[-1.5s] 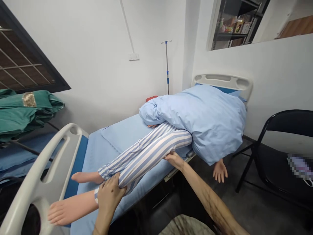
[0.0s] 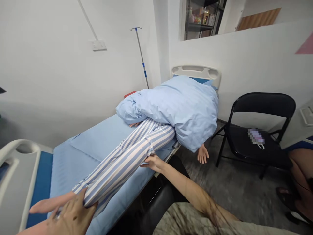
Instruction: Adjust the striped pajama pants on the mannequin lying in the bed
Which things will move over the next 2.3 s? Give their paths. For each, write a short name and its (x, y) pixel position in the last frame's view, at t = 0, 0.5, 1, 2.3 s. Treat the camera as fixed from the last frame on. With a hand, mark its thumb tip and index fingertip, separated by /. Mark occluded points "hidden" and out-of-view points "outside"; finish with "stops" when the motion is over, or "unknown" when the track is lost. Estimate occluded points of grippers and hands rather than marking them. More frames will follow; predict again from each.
mannequin's left leg in striped pajama pants: (122, 166) (123, 177) (133, 162) (130, 175)
right hand: (146, 161)/(145, 157) (146, 169)/(144, 167) (152, 156)/(150, 151) (143, 172)/(143, 172)

